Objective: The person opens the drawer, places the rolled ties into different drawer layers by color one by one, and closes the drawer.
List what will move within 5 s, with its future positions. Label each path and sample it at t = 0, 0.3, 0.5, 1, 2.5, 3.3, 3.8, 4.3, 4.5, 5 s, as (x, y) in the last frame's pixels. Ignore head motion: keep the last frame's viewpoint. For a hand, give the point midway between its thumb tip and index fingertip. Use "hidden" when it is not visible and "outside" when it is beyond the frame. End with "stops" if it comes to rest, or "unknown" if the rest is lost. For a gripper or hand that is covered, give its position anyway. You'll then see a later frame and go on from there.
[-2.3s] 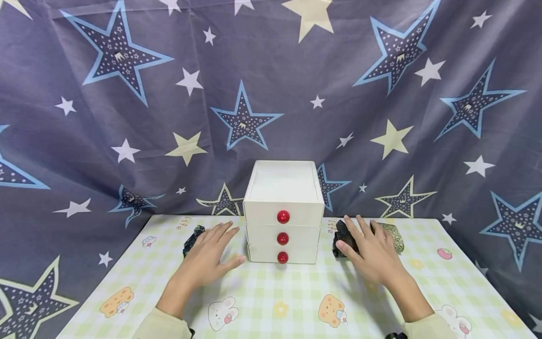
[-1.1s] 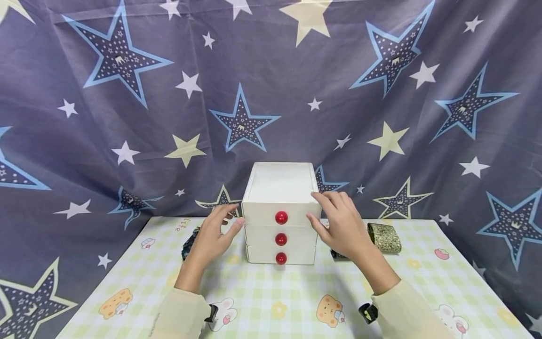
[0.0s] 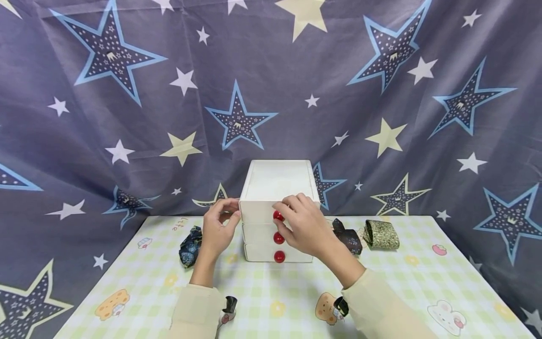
white drawer with red knob: (278, 211) (278, 211) (278, 211) (278, 212) (279, 214) (279, 216) (279, 219) (279, 222) stops
right hand: (269, 213) (262, 215) (263, 216) (268, 217) (266, 218) (266, 223) (263, 224) (264, 227) (264, 228) (264, 233)

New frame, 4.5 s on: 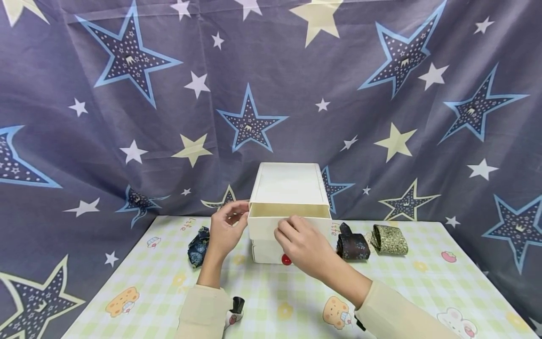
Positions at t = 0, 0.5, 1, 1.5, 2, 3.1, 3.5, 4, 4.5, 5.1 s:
white drawer with red knob: (289, 224) (290, 227) (289, 230) (291, 233) (290, 236) (289, 244) stops
right hand: (274, 229) (275, 234) (273, 240) (272, 244) (272, 249) (273, 263) (272, 268) (272, 273) (282, 266) (315, 238)

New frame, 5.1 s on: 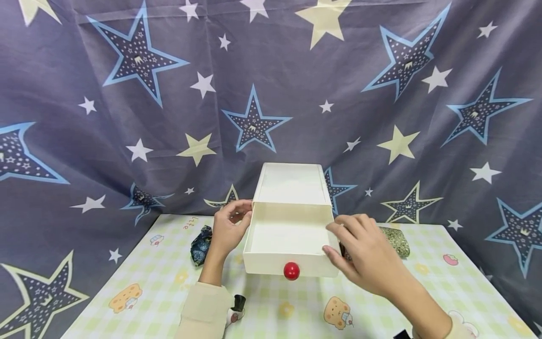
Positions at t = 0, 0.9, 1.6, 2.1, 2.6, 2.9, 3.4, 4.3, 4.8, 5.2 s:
green patterned rolled tie: (395, 242) (395, 242) (386, 240) (384, 241) (383, 240) (382, 239) (381, 238) (382, 233) (381, 222) (376, 210)
right hand: (318, 237) (362, 219) (369, 235) (372, 240) (372, 241) (371, 240) (374, 239) (377, 236) (378, 222) (374, 213)

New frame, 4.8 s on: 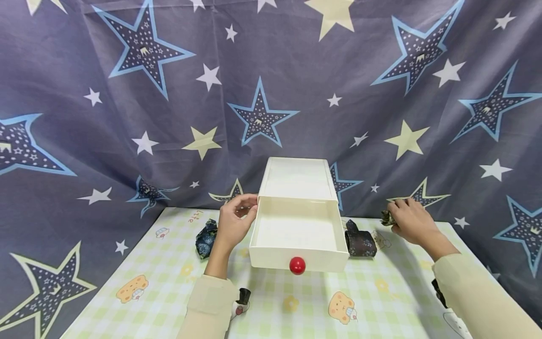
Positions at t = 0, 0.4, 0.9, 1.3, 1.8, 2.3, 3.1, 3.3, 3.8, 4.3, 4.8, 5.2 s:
green patterned rolled tie: (388, 218) (384, 207) (378, 197) (369, 189) (351, 186) (333, 192) (306, 216) (301, 221) (297, 223) (303, 228) (307, 226) (307, 226)
right hand: (383, 219) (380, 210) (376, 199) (367, 190) (348, 187) (331, 192) (306, 216) (301, 217) (294, 220) (293, 232) (302, 217) (296, 224)

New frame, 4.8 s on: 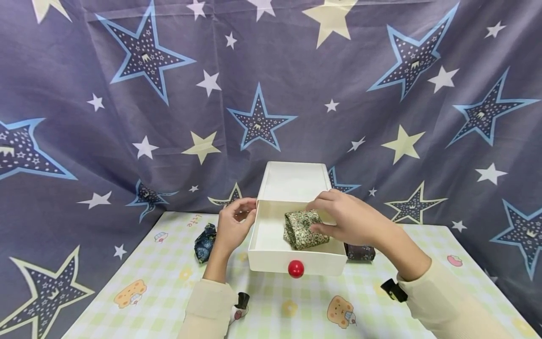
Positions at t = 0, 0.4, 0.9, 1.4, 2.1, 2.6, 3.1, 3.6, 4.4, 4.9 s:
right hand: (301, 220) (295, 227) (278, 252) (275, 268) (280, 266) (280, 263) (280, 261) (281, 256) (281, 250) (282, 246)

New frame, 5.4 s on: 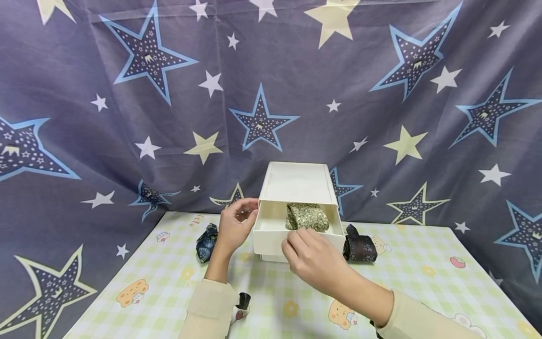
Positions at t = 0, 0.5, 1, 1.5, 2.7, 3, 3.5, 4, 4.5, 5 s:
white drawer with red knob: (299, 234) (300, 232) (299, 229) (299, 227) (298, 221) (298, 220) (298, 218) stops
right hand: (285, 242) (284, 239) (285, 238) (285, 230) (284, 224) (284, 222) (284, 221) (285, 216) stops

